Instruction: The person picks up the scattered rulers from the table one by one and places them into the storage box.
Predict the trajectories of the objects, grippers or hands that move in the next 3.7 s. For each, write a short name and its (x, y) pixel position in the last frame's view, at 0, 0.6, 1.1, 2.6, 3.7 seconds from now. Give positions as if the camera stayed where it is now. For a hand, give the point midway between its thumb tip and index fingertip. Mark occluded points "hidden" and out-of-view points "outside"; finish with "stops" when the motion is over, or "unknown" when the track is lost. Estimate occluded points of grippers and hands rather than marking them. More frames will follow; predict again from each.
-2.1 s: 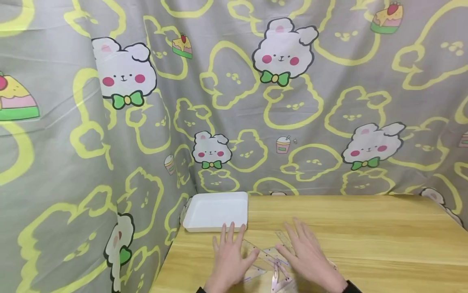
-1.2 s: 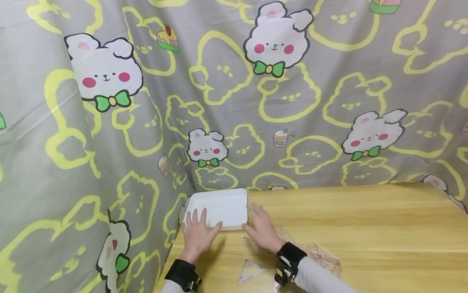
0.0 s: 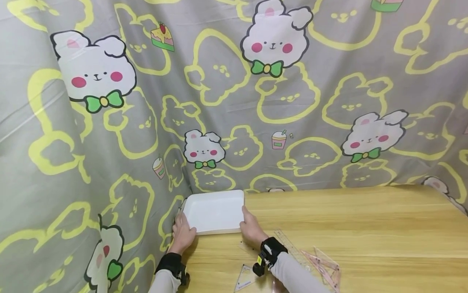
white storage tray: (214, 212) (216, 212) (224, 210) (259, 210) (279, 212)
left hand: (190, 222) (193, 221) (201, 220) (235, 217) (253, 219)
right hand: (248, 215) (251, 214) (260, 214) (298, 214) (319, 218)

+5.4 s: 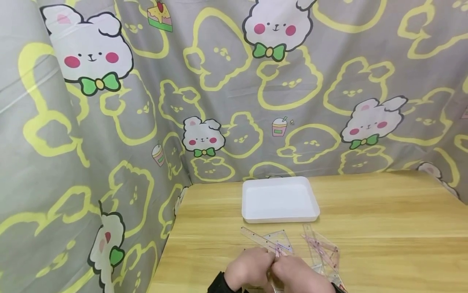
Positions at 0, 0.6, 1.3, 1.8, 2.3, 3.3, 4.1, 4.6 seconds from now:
clear straight ruler: hidden hidden hidden (280, 276) (278, 244) (274, 209) (271, 215) (271, 216)
left hand: (279, 282) (273, 290) unknown

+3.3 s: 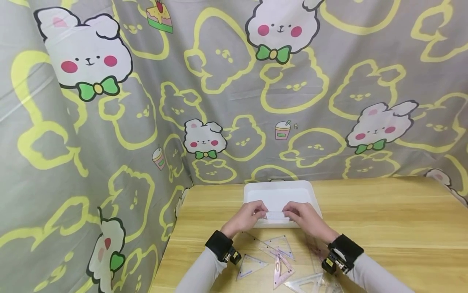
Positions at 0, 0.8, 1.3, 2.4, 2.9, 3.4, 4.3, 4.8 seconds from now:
clear straight ruler: (275, 215) (270, 218) (270, 218) (267, 221) stops
left hand: (271, 214) (268, 219) (267, 220) (280, 237) (300, 276) (309, 282) (318, 290) (312, 283)
right hand: (289, 215) (287, 219) (287, 221) (298, 242) (304, 279) (312, 283) (315, 288) (318, 286)

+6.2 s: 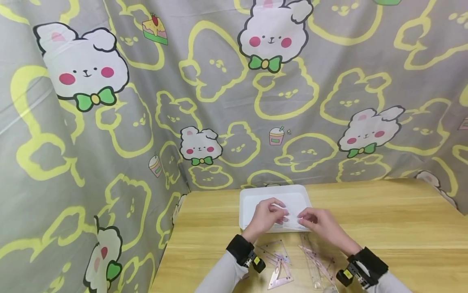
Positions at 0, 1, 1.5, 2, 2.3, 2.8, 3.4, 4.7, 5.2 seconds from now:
left hand: (292, 212) (294, 215) (293, 219) (292, 220) (291, 217) (299, 225) (326, 268) (322, 263) (320, 254)
right hand: (304, 221) (306, 222) (307, 224) (307, 224) (310, 219) (327, 230) (330, 266) (330, 266) (329, 257)

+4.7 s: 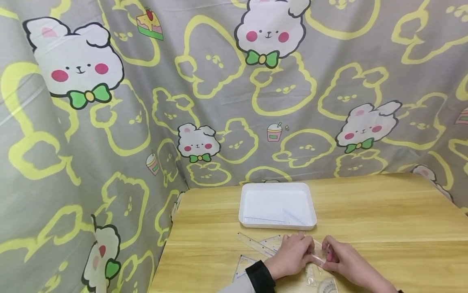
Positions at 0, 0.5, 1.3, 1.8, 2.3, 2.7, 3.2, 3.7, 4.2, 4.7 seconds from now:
pink triangle ruler: (319, 256) (319, 249) (311, 233) (301, 216) (298, 211) (298, 209) (300, 211) stops
left hand: (321, 258) (319, 250) (305, 228) (297, 211) (294, 205) stops
right hand: (328, 261) (327, 252) (321, 230) (314, 212) (309, 206) (310, 204) (312, 207) (312, 208) (312, 209) (309, 199)

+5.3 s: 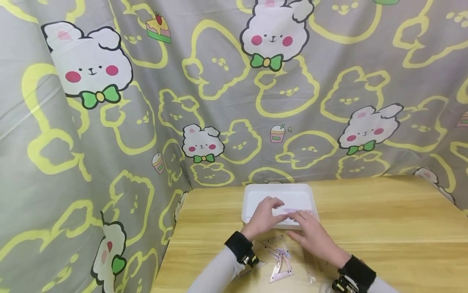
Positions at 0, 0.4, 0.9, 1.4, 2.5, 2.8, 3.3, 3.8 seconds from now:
pink triangle ruler: (280, 269) (280, 269) (280, 269) (281, 269) (281, 251) (281, 249) (279, 226) (278, 213)
left hand: (291, 211) (283, 233) (287, 270) (288, 277) (284, 256) (284, 250) (284, 222) (281, 208)
right hand: (293, 225) (285, 250) (286, 272) (288, 271) (287, 244) (286, 237) (287, 221) (286, 211)

